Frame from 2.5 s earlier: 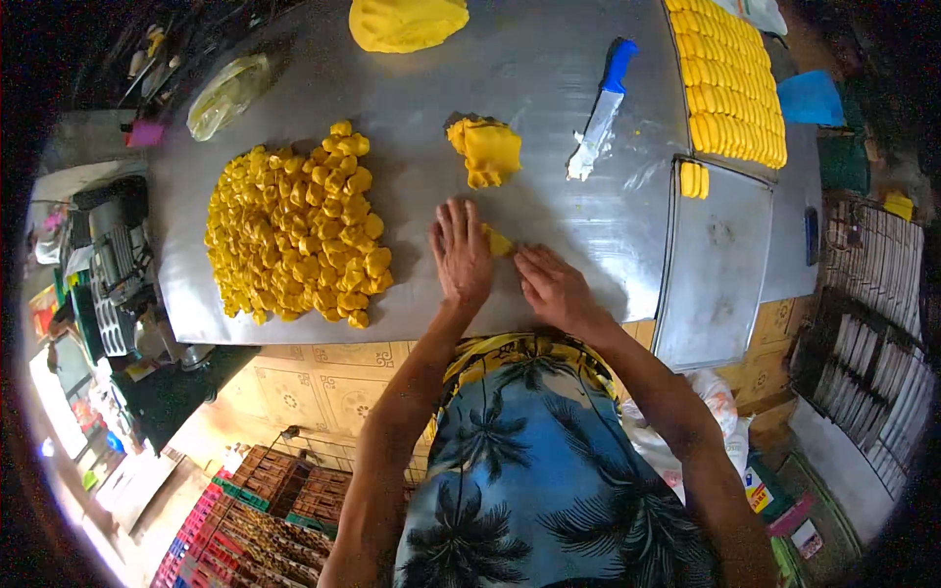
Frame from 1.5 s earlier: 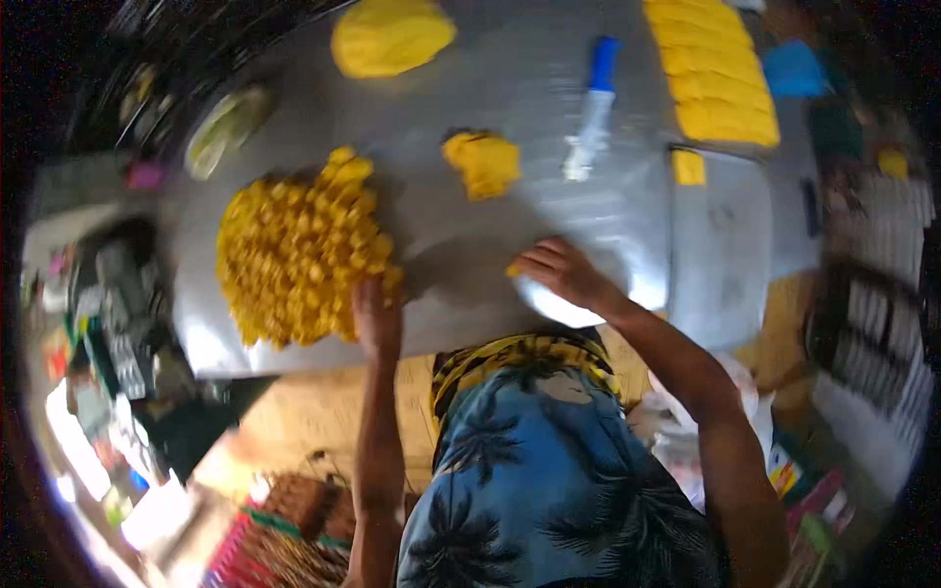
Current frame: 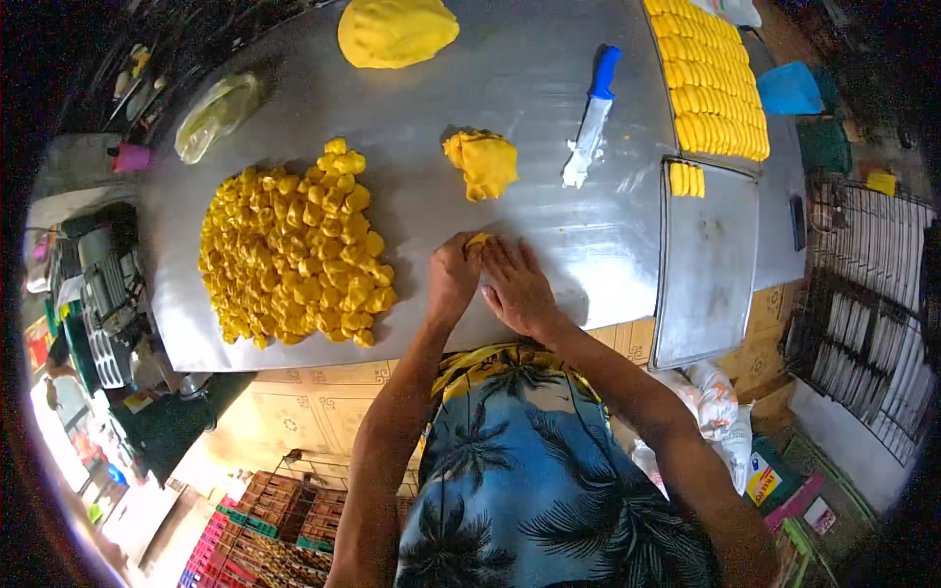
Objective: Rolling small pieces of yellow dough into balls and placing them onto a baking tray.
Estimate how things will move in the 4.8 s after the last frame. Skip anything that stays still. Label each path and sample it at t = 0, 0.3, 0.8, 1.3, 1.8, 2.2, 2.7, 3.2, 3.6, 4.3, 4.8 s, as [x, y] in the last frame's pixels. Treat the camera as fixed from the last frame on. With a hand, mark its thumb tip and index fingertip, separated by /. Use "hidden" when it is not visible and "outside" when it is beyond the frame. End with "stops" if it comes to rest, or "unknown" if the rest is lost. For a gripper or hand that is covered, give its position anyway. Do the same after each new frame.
small yellow dough piece: [478, 243] [467, 232] [471, 242] [478, 237] [493, 242] [506, 246] [521, 251] [708, 196] [707, 182] stops
small yellow dough piece: hidden hidden hidden hidden hidden hidden [334, 248] [476, 269] [484, 263] [483, 238] [469, 242]
left hand: [480, 248]/[476, 235] [483, 268]/[474, 232] [466, 263]/[441, 232] [475, 264]/[462, 226] [489, 250]/[472, 216] [497, 268]/[476, 236] [347, 255]/[343, 245] [470, 276]/[464, 261] [472, 268]/[466, 257] [484, 252]/[483, 238] [466, 266]/[446, 234]
right hand: [484, 293]/[483, 253] [484, 288]/[480, 248] [494, 228]/[488, 194] [495, 281]/[482, 257] [537, 275]/[529, 250] [499, 251]/[485, 233] [530, 259]/[531, 243] [706, 198]/[710, 192] [652, 191]/[652, 178] [481, 284]/[481, 243] [489, 254]/[489, 213]

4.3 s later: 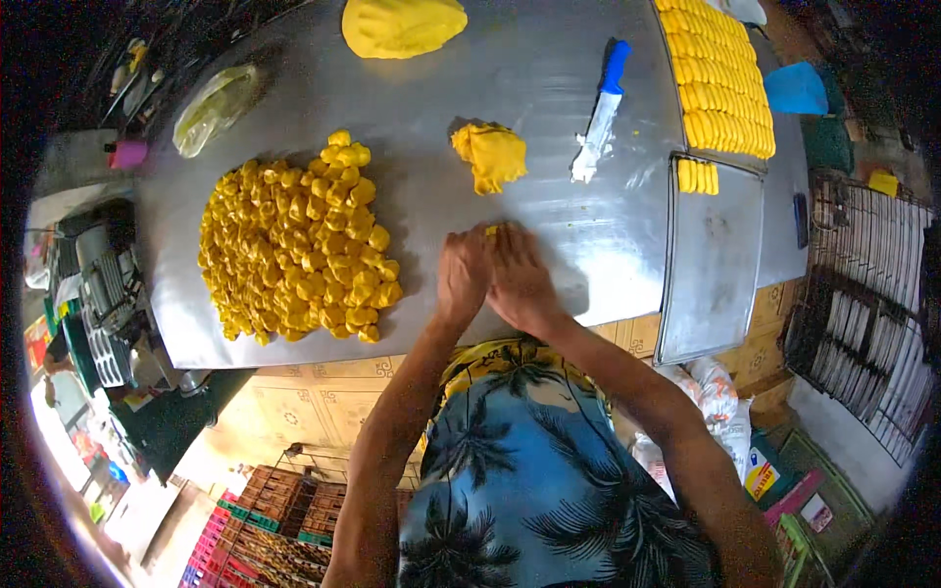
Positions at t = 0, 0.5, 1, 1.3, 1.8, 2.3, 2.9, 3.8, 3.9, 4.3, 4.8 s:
small yellow dough piece: [491, 232] [477, 237] [464, 230] [494, 235] [491, 229] [559, 217] [632, 207] [721, 180] stops
small yellow dough piece: hidden hidden hidden hidden hidden hidden [463, 249] [492, 244] [495, 240] [492, 237] [489, 234]
left hand: [491, 246]/[489, 232] [473, 260]/[452, 228] [461, 242]/[434, 213] [488, 256]/[478, 217] [489, 236]/[466, 205] [495, 258]/[470, 226] [447, 257]/[441, 243] [478, 242]/[474, 234] [481, 235]/[478, 225] [491, 247]/[483, 223] [474, 256]/[453, 222]
right hand: [487, 278]/[488, 238] [497, 248]/[497, 207] [488, 259]/[477, 231] [514, 279]/[502, 255] [548, 262]/[539, 242] [503, 244]/[488, 233] [633, 222]/[637, 212] [571, 205]/[577, 168] [553, 226]/[560, 185] [484, 279]/[485, 237] [519, 216]/[515, 182]

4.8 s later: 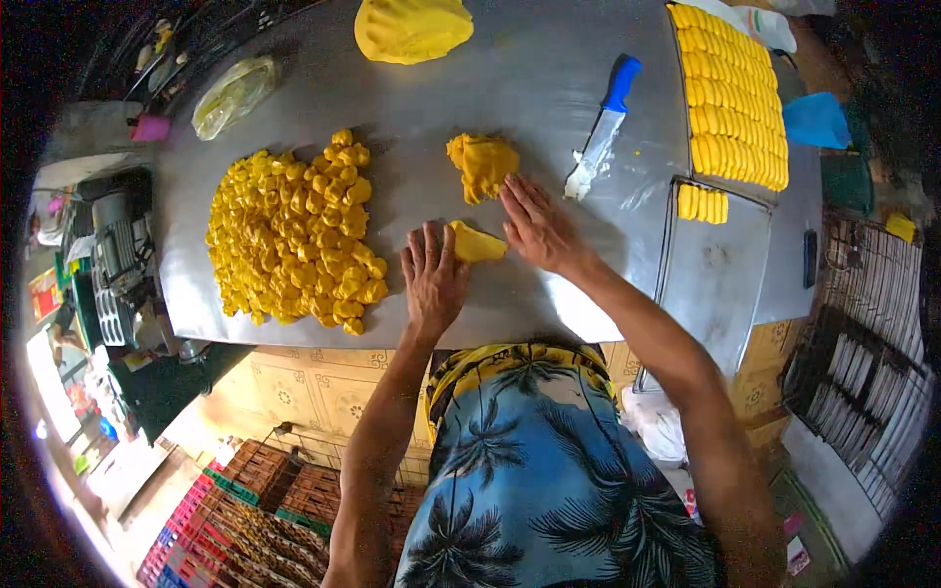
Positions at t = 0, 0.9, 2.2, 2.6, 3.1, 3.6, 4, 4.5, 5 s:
small yellow dough piece: [476, 243] [492, 243] [534, 257] [731, 222] [732, 210] stops
small yellow dough piece: hidden hidden [384, 271] [504, 273] [486, 263] [472, 243] [468, 248] [464, 246] [492, 252]
left hand: [464, 263]/[446, 228] [494, 249]/[482, 212] [381, 276]/[385, 265] [460, 271]/[464, 256] [463, 262]/[459, 253] [473, 244]/[470, 238] [468, 273]/[459, 236] [452, 253]/[426, 220] [484, 264]/[479, 229]
right hand: [510, 228]/[509, 193] [514, 295]/[502, 269] [541, 267]/[546, 251] [728, 219]/[733, 216] [590, 218]/[601, 186] [476, 293]/[480, 251] [495, 291]/[494, 252] [497, 237]/[491, 204] [502, 297]/[493, 269]

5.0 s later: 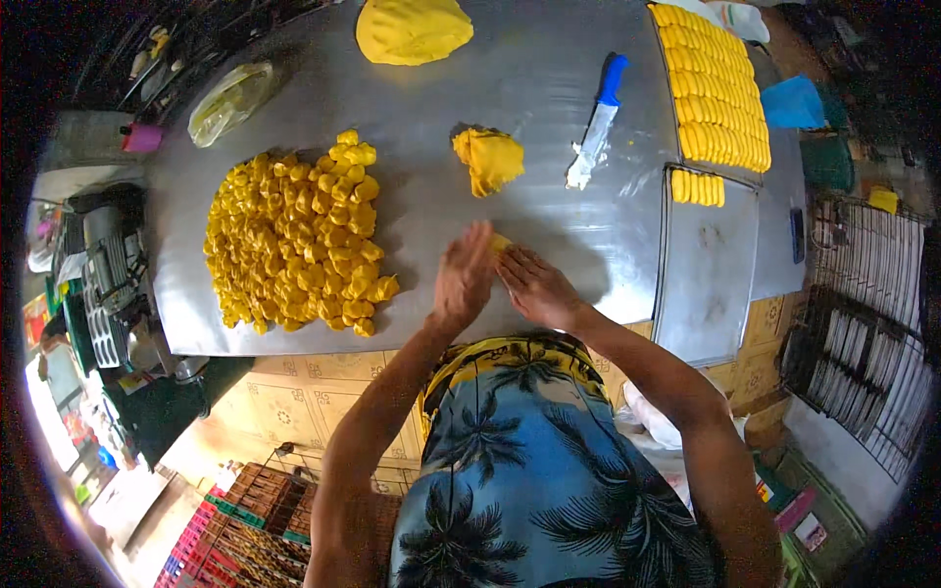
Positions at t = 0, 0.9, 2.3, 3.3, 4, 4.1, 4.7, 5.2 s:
small yellow dough piece: [500, 244] hidden [728, 194] stops
small yellow dough piece: hidden hidden [476, 262] [478, 241] [468, 232] [486, 235] [498, 240] [561, 234]
left hand: [491, 259]/[484, 224] [499, 264]/[481, 230] [465, 263]/[458, 252] [476, 263]/[459, 230] [466, 249]/[442, 216] [474, 258]/[462, 221] [497, 246]/[482, 212] [485, 266]/[464, 235]
right hand: [511, 289]/[500, 262] [501, 250]/[487, 231] [606, 205]/[617, 177] [500, 265]/[500, 228] [479, 273]/[466, 241] [498, 280]/[484, 250] [541, 266]/[530, 244] [505, 260]/[486, 246]

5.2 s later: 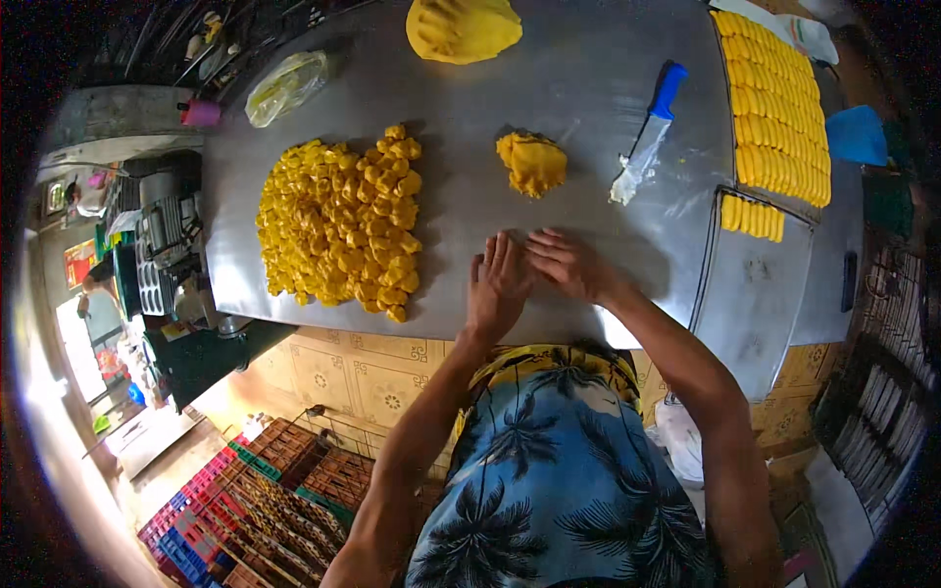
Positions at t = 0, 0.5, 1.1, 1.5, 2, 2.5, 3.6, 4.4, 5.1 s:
small yellow dough piece: [598, 248] [658, 252] [774, 226] [786, 230] stops
small yellow dough piece: hidden [403, 121] [512, 274] [523, 261] [521, 242] [513, 247] [531, 254] [664, 248] [749, 248]
left hand: [521, 270]/[505, 236] [396, 121]/[399, 120] [500, 273]/[498, 261] [515, 255]/[513, 249] [523, 252]/[521, 238] [507, 266]/[493, 229] [520, 243]/[510, 209] [514, 268]/[494, 239] [461, 216]/[463, 204]
right hand: [541, 266]/[523, 250] [659, 266]/[666, 254] [776, 225]/[781, 221] [609, 226]/[622, 191] [513, 288]/[518, 245] [554, 233]/[556, 194] [549, 302]/[540, 275] [539, 267]/[525, 248] [743, 254]/[750, 248]

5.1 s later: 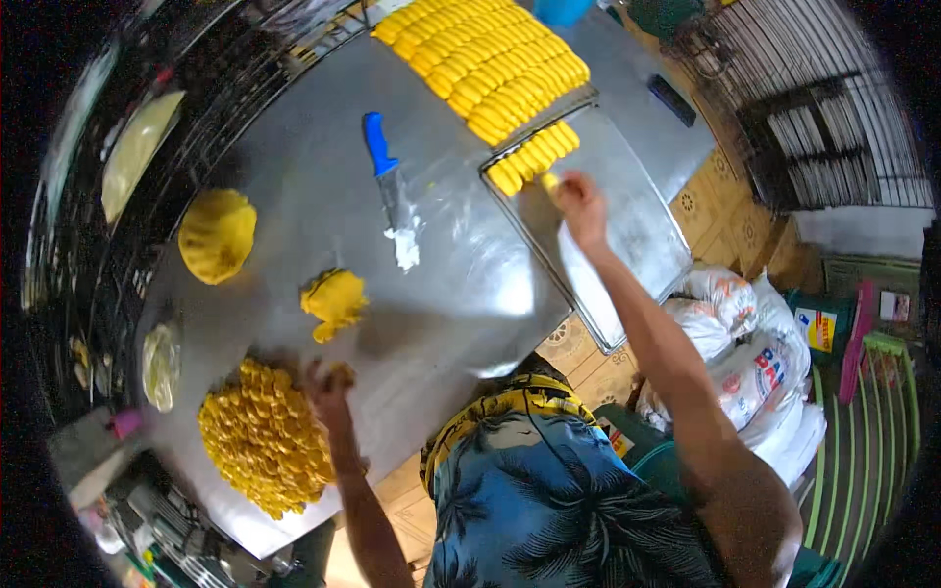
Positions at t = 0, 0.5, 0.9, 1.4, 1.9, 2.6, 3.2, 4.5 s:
small yellow dough piece: [551, 182] [573, 128] stops
small yellow dough piece: [340, 373] [399, 381] [378, 367] [349, 370] [364, 367] [355, 371] [381, 357] [593, 126]
small yellow dough piece: [324, 332] [324, 332] [324, 332] [324, 332] [324, 332] [324, 332] [324, 332] [374, 387]
left hand: [331, 374]/[328, 362] [399, 388]/[394, 378] [382, 364]/[378, 358] [392, 361]/[376, 346] [392, 370]/[358, 355] [392, 367]/[363, 347] [406, 348]/[373, 331] [375, 391]/[367, 384]
right hand: [554, 190]/[556, 179] [566, 142]/[561, 133] [423, 293]/[401, 259] [404, 389]/[381, 359] [395, 334]/[369, 310] [411, 373]/[384, 363] [446, 344]/[427, 337] [590, 128]/[592, 124]

